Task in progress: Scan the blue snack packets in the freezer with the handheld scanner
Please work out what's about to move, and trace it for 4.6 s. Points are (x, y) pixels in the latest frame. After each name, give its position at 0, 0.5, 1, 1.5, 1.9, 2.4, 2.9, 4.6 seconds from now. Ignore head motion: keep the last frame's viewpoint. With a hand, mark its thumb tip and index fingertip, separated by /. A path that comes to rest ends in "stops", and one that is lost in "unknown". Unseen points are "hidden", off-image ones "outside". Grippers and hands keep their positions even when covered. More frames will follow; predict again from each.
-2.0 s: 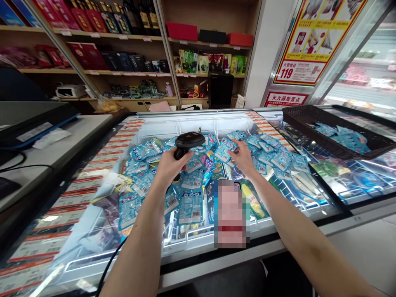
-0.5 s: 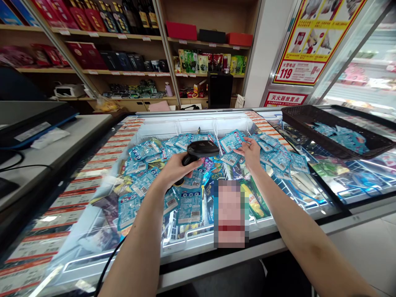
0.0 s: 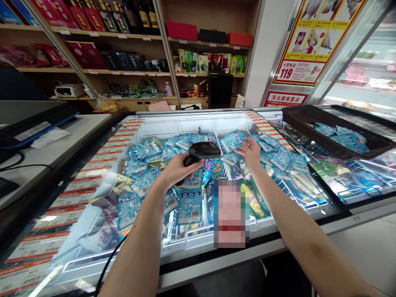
black handheld barcode scanner: (202, 153) (201, 152) (200, 150) (200, 150) (199, 149) (197, 148) (181, 140) (194, 147)
blue snack packet with red front: (233, 141) (233, 140) (254, 148) (256, 147) (249, 133) (250, 138) hidden hidden
blue snack packet: hidden hidden hidden hidden hidden hidden (233, 153) (234, 141)
left hand: (204, 164)/(198, 168) (203, 164)/(198, 167) (202, 161)/(197, 166) (201, 162)/(197, 166) (200, 161)/(197, 164) (199, 160)/(196, 163) (186, 152)/(183, 156) (197, 159)/(193, 161)
right hand: (242, 141)/(245, 140) (243, 140)/(246, 139) (246, 142)/(243, 140) (256, 132)/(246, 139) (263, 133)/(261, 138) (254, 139)/(257, 135) (229, 158)/(229, 148) (238, 140)/(241, 147)

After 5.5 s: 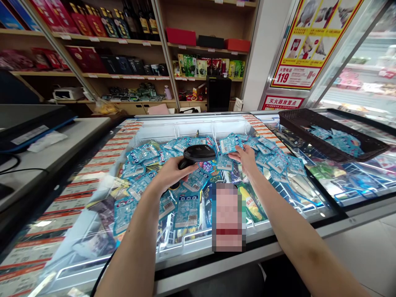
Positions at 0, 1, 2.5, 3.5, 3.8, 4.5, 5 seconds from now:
black handheld barcode scanner: (197, 154) (186, 145) (179, 148) (191, 155) (193, 157) (195, 158) (183, 151)
blue snack packet: (230, 144) (248, 149) (248, 152) (248, 152) (248, 152) hidden hidden
blue snack packet: (196, 181) (196, 181) (195, 181) (217, 151) (218, 150) (221, 148) (241, 144)
left hand: (198, 167)/(194, 171) (190, 158)/(185, 161) (182, 161)/(177, 164) (193, 169)/(187, 169) (194, 170)/(189, 171) (196, 172)/(190, 172) (187, 163)/(181, 167)
right hand: (235, 145)/(241, 145) (258, 144)/(259, 141) (201, 185)/(207, 171) (224, 151)/(227, 150) (226, 149)/(229, 149) (229, 148)/(232, 147) (251, 142)/(254, 138)

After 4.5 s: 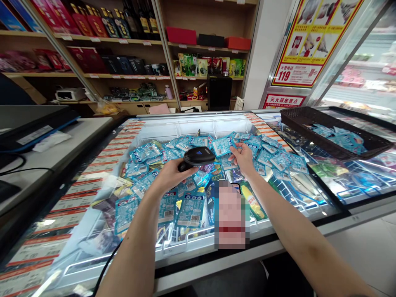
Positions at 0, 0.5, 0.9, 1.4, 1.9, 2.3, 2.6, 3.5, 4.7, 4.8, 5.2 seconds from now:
black handheld barcode scanner: (197, 157) (186, 149) (174, 145) (170, 144) (170, 144) (177, 147) (177, 147) (193, 154) (188, 150) (185, 149) (180, 146)
blue snack packet: (223, 146) (243, 142) (252, 143) (252, 143) (252, 143) (252, 143) (252, 143) hidden hidden hidden hidden
blue snack packet: hidden hidden (199, 142) (199, 142) (199, 147) (200, 150) (199, 150) (229, 145) (239, 142) (241, 140) (242, 140)
left hand: (199, 170)/(193, 170) (190, 161)/(184, 165) (180, 157)/(175, 161) (176, 156)/(173, 160) (175, 157)/(172, 161) (181, 159)/(177, 163) (181, 160)/(176, 164) (195, 166)/(190, 168) (191, 163)/(186, 166) (189, 161)/(184, 164) (185, 160)/(181, 163)
right hand: (231, 146)/(234, 146) (253, 140)/(255, 137) (261, 144)/(264, 137) (207, 147)/(206, 137) (201, 152)/(204, 151) (204, 157)/(209, 147) (199, 154)/(202, 146) (232, 145)/(237, 143) (238, 145)/(246, 137) (239, 146)/(247, 134) (239, 147)/(253, 133)

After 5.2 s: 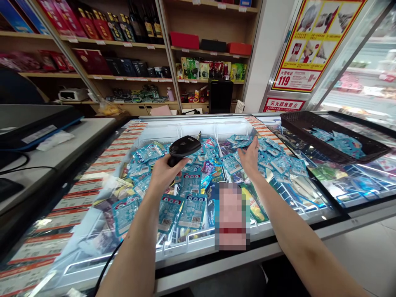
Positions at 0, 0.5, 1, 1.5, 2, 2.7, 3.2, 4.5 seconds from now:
black handheld barcode scanner: (183, 148) (181, 147) (181, 146) (182, 148) (185, 149) (196, 155) (198, 156) (181, 144)
blue snack packet: hidden (210, 151) (210, 151) (214, 153) (221, 149) (229, 146) (229, 148) (250, 144)
left hand: (188, 161)/(183, 164) (185, 160)/(182, 164) (185, 160)/(182, 163) (187, 161)/(183, 164) (189, 161)/(184, 164) (199, 168)/(192, 173) (200, 169)/(194, 173) (185, 157)/(180, 160)
right hand: (240, 149)/(254, 136) (218, 157)/(216, 149) (218, 157)/(216, 156) (222, 152)/(227, 149) (228, 147)/(230, 148) (237, 150)/(241, 149) (237, 150)/(241, 148) (259, 145)/(261, 143)

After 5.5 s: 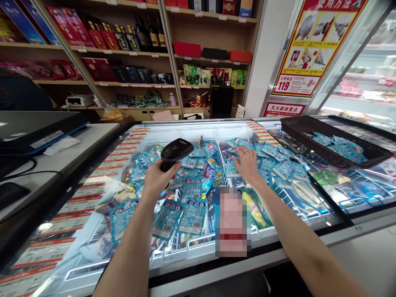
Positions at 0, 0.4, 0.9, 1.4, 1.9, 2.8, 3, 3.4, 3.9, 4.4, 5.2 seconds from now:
black handheld barcode scanner: (176, 152) (174, 152) (177, 153) (183, 157) (193, 161) (191, 160) (184, 154) (179, 156) (179, 156) (183, 158) (193, 163)
blue snack packet: (199, 153) (199, 153) (203, 154) (216, 156) (221, 151) (230, 150) (238, 150) (240, 152) (240, 152) (240, 152) hidden
blue snack packet: (192, 190) (192, 190) (192, 190) (192, 190) (192, 190) (192, 190) (192, 190) (192, 190) (192, 190) (203, 170) (214, 154)
left hand: (179, 165)/(176, 167) (178, 165)/(175, 168) (181, 166)/(177, 168) (187, 169)/(181, 173) (195, 174)/(188, 177) (194, 172)/(187, 174) (188, 167)/(182, 170) (182, 168)/(177, 172) (182, 168)/(178, 171) (185, 170)/(181, 174) (194, 177)/(189, 178)
right hand: (234, 156)/(233, 150) (205, 159)/(201, 148) (213, 159)/(210, 158) (223, 155)/(225, 149) (229, 152)/(232, 148) (238, 150)/(241, 146) (243, 151)/(245, 144) (206, 175)/(207, 175) (201, 179)/(205, 179) (213, 162)/(216, 163) (225, 153)/(227, 155)

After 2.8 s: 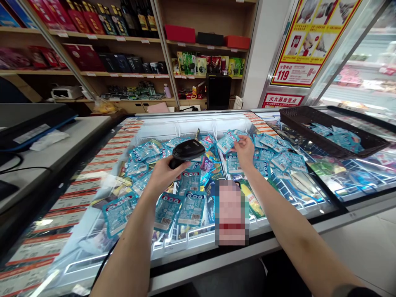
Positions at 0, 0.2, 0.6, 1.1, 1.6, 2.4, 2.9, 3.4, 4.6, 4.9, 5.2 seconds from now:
black handheld barcode scanner: (187, 152) (179, 146) (174, 148) (175, 148) (178, 150) (189, 155) (190, 156) (188, 155) (167, 147) stops
blue snack packet: (228, 142) (235, 142) (238, 143) (238, 143) (238, 143) hidden hidden hidden hidden hidden hidden
blue snack packet: (189, 181) (189, 181) (189, 181) (189, 181) (200, 162) (211, 145) (213, 143) (215, 142) hidden hidden hidden
left hand: (190, 164)/(184, 167) (184, 160)/(179, 163) (178, 160)/(173, 165) (178, 160)/(174, 164) (181, 162)/(177, 166) (191, 169)/(185, 171) (191, 170)/(186, 172) (190, 168)/(185, 169) (172, 158)/(169, 162) stops
right hand: (235, 141)/(238, 137) (241, 143)/(243, 135) (203, 167)/(205, 168) (198, 172)/(202, 171) (210, 154)/(213, 155) (222, 145)/(224, 146) (226, 143)/(228, 144) (227, 141)/(229, 143) (190, 150)/(198, 148) (190, 152)/(195, 150) (196, 141)/(199, 143)

